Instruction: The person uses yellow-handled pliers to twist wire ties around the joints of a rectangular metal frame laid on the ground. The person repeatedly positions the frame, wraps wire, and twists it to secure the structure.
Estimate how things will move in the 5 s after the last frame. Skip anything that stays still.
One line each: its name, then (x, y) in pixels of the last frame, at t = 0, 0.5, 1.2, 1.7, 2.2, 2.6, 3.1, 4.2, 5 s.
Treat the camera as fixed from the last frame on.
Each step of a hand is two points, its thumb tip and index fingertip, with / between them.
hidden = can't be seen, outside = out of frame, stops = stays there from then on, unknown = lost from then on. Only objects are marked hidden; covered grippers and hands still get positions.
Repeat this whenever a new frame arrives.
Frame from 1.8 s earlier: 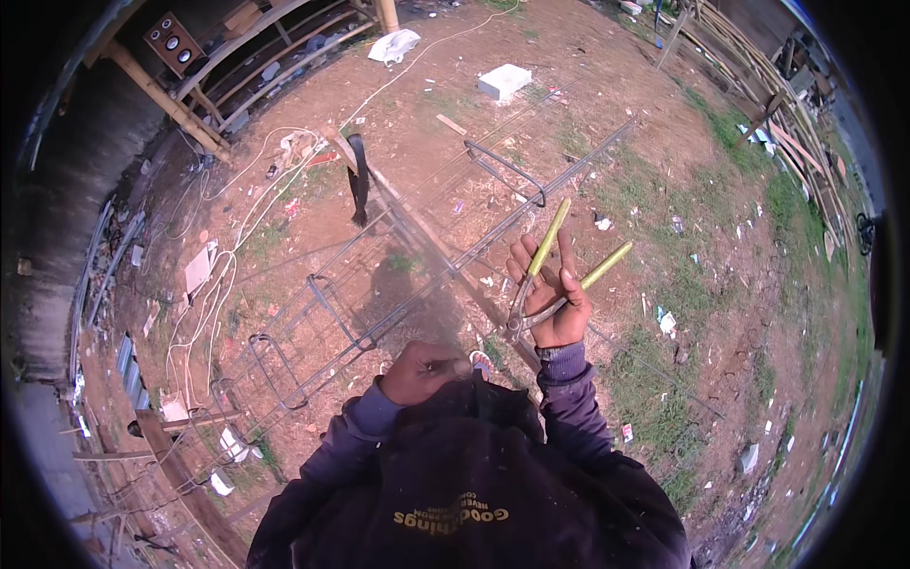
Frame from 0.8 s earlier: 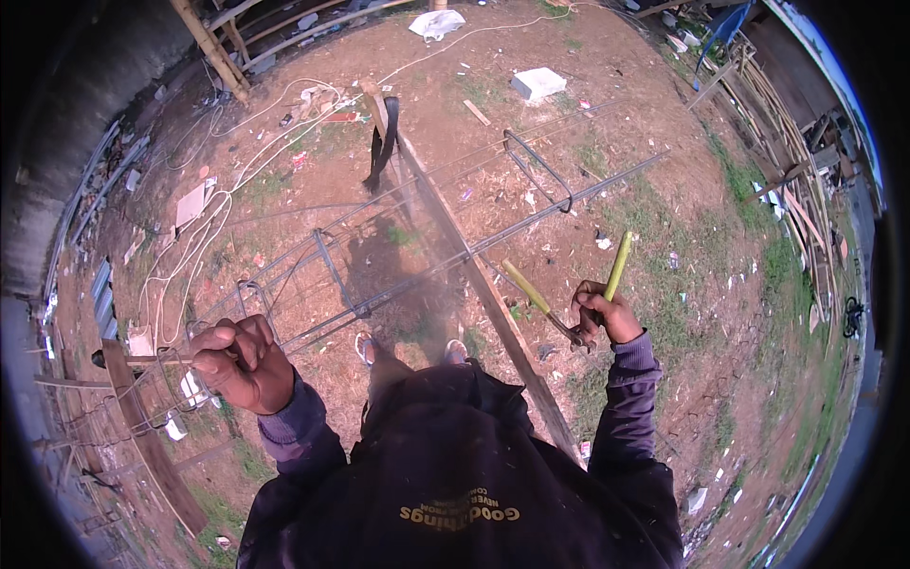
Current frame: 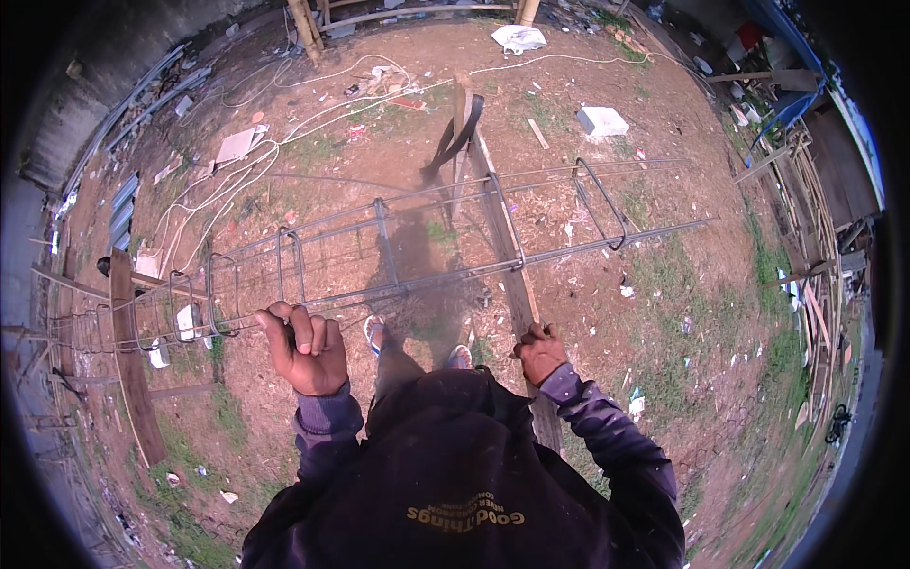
thin tie wire: (267, 316) (312, 305) (446, 309) (411, 264) (408, 285) (467, 297) (492, 276) (509, 280) (509, 251)
left hand: (254, 319)/(282, 312) (285, 315)/(314, 312) (431, 291)/(448, 270) (392, 239)/(394, 234) (379, 254)/(393, 270) (449, 267)/(454, 253) (483, 262)/(481, 252) (515, 262)/(500, 277) (512, 264)/(500, 280)
right hand: (522, 358)/(524, 355) (479, 314)/(457, 315) (468, 335)/(463, 342) (444, 284)/(437, 270) (416, 300)/(410, 306) (500, 345)/(494, 345) (497, 294)/(501, 303) (516, 299)/(511, 297) (516, 249)/(522, 241)

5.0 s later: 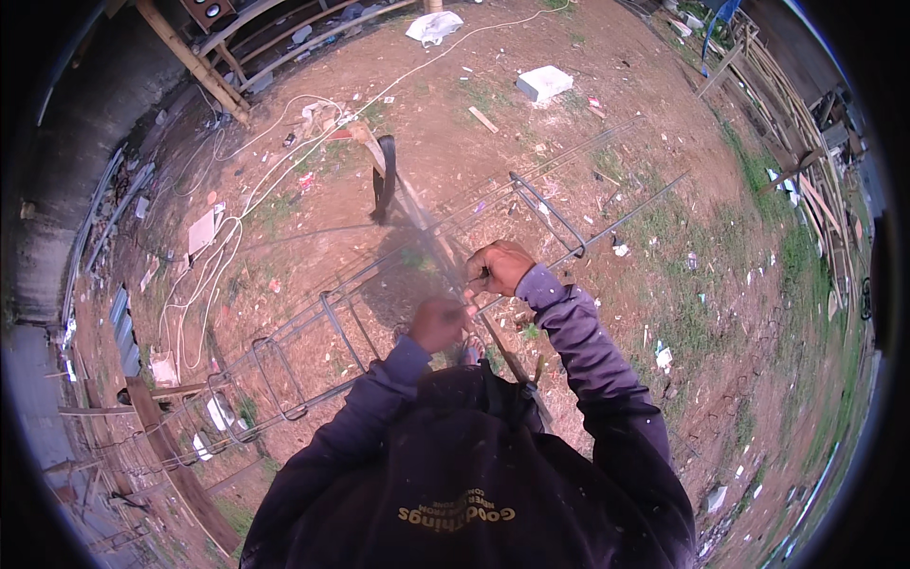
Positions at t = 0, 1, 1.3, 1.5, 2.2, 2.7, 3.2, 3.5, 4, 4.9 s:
yellow-handled pliers: (537, 374) (537, 374) (537, 374) (537, 374) (537, 374) (580, 367) (547, 335) (547, 322) (550, 319) (547, 357)
thin tie wire: (468, 296) (478, 309) (482, 320) (483, 323) (482, 311) (482, 308) (486, 304) (488, 310) stops
right hand: (475, 291)/(478, 280) (490, 337)/(489, 320) (506, 344)/(501, 327) (478, 380)/(478, 362) (538, 375)/(529, 346) (596, 372)/(599, 353) (547, 358)/(525, 333) (557, 340)/(533, 310) (542, 325)/(538, 306) (520, 373)/(526, 347)

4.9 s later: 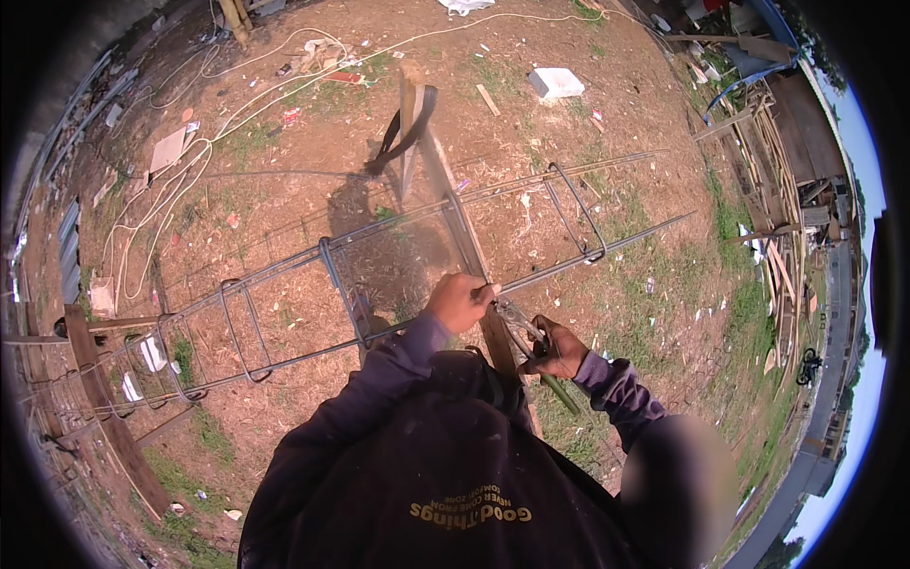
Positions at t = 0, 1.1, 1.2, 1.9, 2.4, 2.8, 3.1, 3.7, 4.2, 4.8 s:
yellow-handled pliers: (533, 349) (536, 353) (537, 353) (542, 335) (537, 345) (543, 336) (528, 344) (517, 350) (518, 350) (592, 279)
rectangular rebar frame: (387, 279) (392, 284) (392, 283) (389, 275) (389, 275) (393, 276) (400, 276) (450, 274) stops
thin tie wire: (495, 297) (495, 306) (496, 305) (496, 297) (495, 299) (493, 301) (491, 298) hidden hidden (451, 201)
left hand: (497, 290)/(479, 296) (497, 298)/(480, 306) (497, 298)/(480, 306) (497, 291)/(480, 299) (496, 292)/(480, 299) (491, 290)/(477, 299) (491, 291)/(472, 299) (492, 331)/(489, 332) (495, 329)/(492, 334) (437, 194)/(450, 230)
right hand: (521, 362)/(526, 336) (533, 385)/(543, 368) (533, 391)/(542, 374) (552, 366)/(565, 348) (536, 369)/(540, 368) (551, 355)/(555, 341) (526, 378)/(541, 352) (512, 375)/(510, 359) (510, 368)/(530, 326) (585, 294)/(588, 281)

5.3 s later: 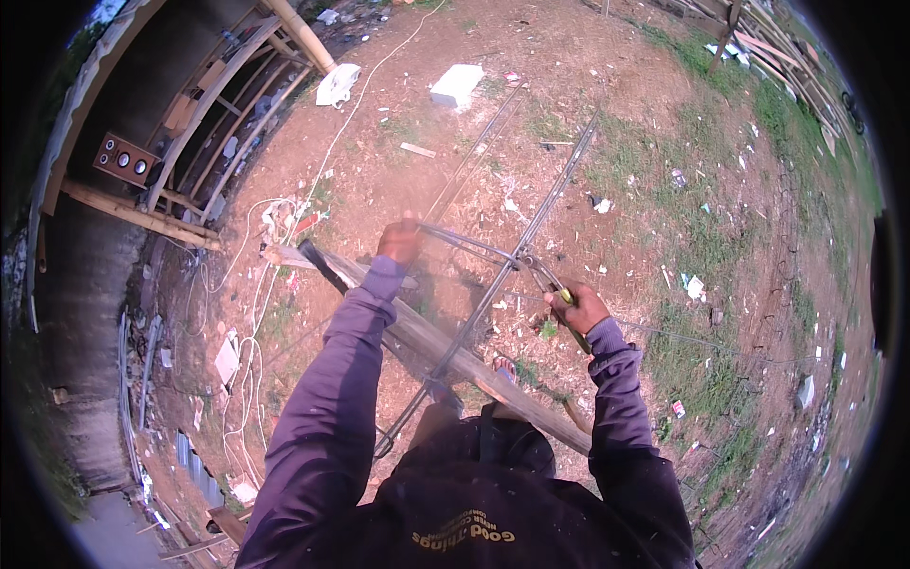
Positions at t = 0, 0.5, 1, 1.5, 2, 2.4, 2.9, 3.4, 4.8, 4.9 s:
yellow-handled pliers: (560, 292) (551, 297) (550, 312) (522, 412) (509, 388) (497, 375) stops
rectangular rebar frame: (398, 363) (401, 367) (398, 372) (384, 382) (384, 382) (384, 382) (384, 382) (384, 382) (401, 351) (405, 353)
thin tie wire: hidden hidden hidden (326, 221) (342, 341) (366, 376) (400, 419) (460, 400) (517, 292) (520, 293)
left hand: (411, 212)/(413, 233) (412, 214)/(414, 236) (406, 217)/(415, 240) (326, 207)/(355, 213) (333, 337)/(351, 331) (358, 374)/(405, 379) (386, 441)/(393, 443) (440, 401)/(445, 388) (498, 266)/(498, 282) (501, 264)/(503, 277)
right hand: (546, 297)/(551, 295) (538, 298)/(547, 299) (533, 312)/(542, 312) (509, 400)/(495, 391) (496, 403)/(485, 389) (459, 388)/(458, 362) (412, 412)/(422, 409) (489, 407)/(486, 392) (531, 312)/(520, 312) (545, 318)/(535, 313)

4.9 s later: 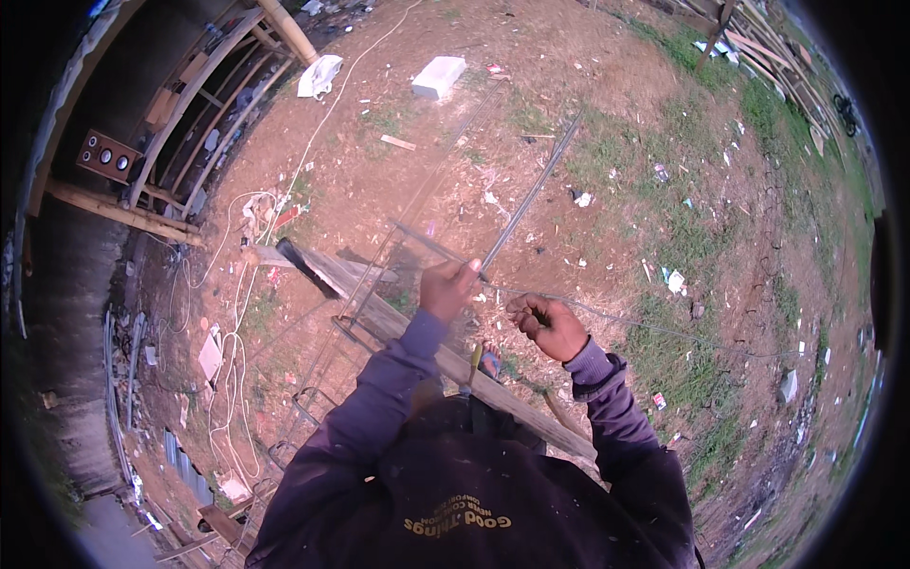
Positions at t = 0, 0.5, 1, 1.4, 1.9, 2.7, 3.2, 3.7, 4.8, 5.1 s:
yellow-handled pliers: (473, 370) (473, 370) (473, 370) (473, 370) (473, 370) (473, 370) (519, 364) (586, 272) (581, 258) (596, 287)
rectangular rebar frame: (384, 349) (383, 346) (380, 346) (381, 344) (383, 342) (382, 343) (385, 341) (384, 352) (380, 383) (380, 380)
thin tie wire: (495, 292) (469, 252) (478, 263) (486, 266) (489, 281) (484, 278) (486, 272) (492, 264) (511, 260) (506, 263)
left hand: (476, 263)/(478, 275) (474, 260)/(478, 272) (476, 263)/(480, 276) (477, 263)/(482, 281) (475, 262)/(483, 276) (487, 266)/(484, 281) (481, 259)/(485, 279) (491, 259)/(492, 274) (505, 253)/(501, 262) (505, 252)/(498, 266)
right hand: (520, 316)/(510, 311) (483, 228)/(474, 227) (481, 252)/(481, 235) (514, 278)/(506, 265) (500, 302)/(504, 291) (492, 353)/(480, 340) (505, 376)/(503, 333) (558, 292)/(544, 266) (551, 271)/(556, 259) (532, 304)/(547, 307)

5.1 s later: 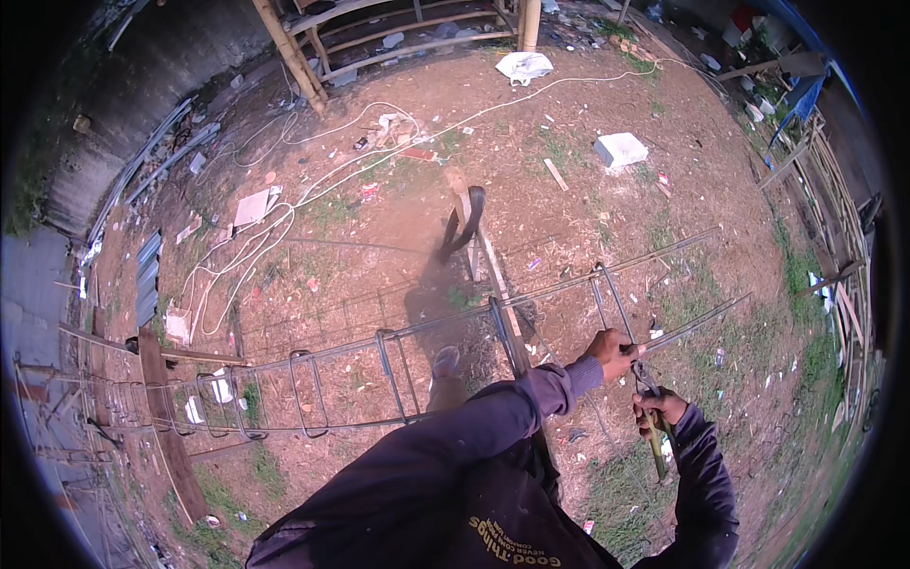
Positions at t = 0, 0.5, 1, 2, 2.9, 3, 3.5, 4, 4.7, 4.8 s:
yellow-handled pliers: (653, 414) (654, 389) (650, 394) (667, 389) (648, 407) (652, 402) (645, 409) (641, 408) (641, 391) (636, 391)
rectangular rebar frame: (434, 363) (447, 359) stops
right hand: (633, 400)/(638, 409) (649, 404)/(663, 388) (638, 394)/(651, 395) (662, 401)/(682, 381) (647, 406)/(653, 414) (641, 418)/(652, 417) (640, 417)/(643, 422) (637, 403)/(628, 428) (632, 401)/(650, 384) (625, 397)/(629, 392)

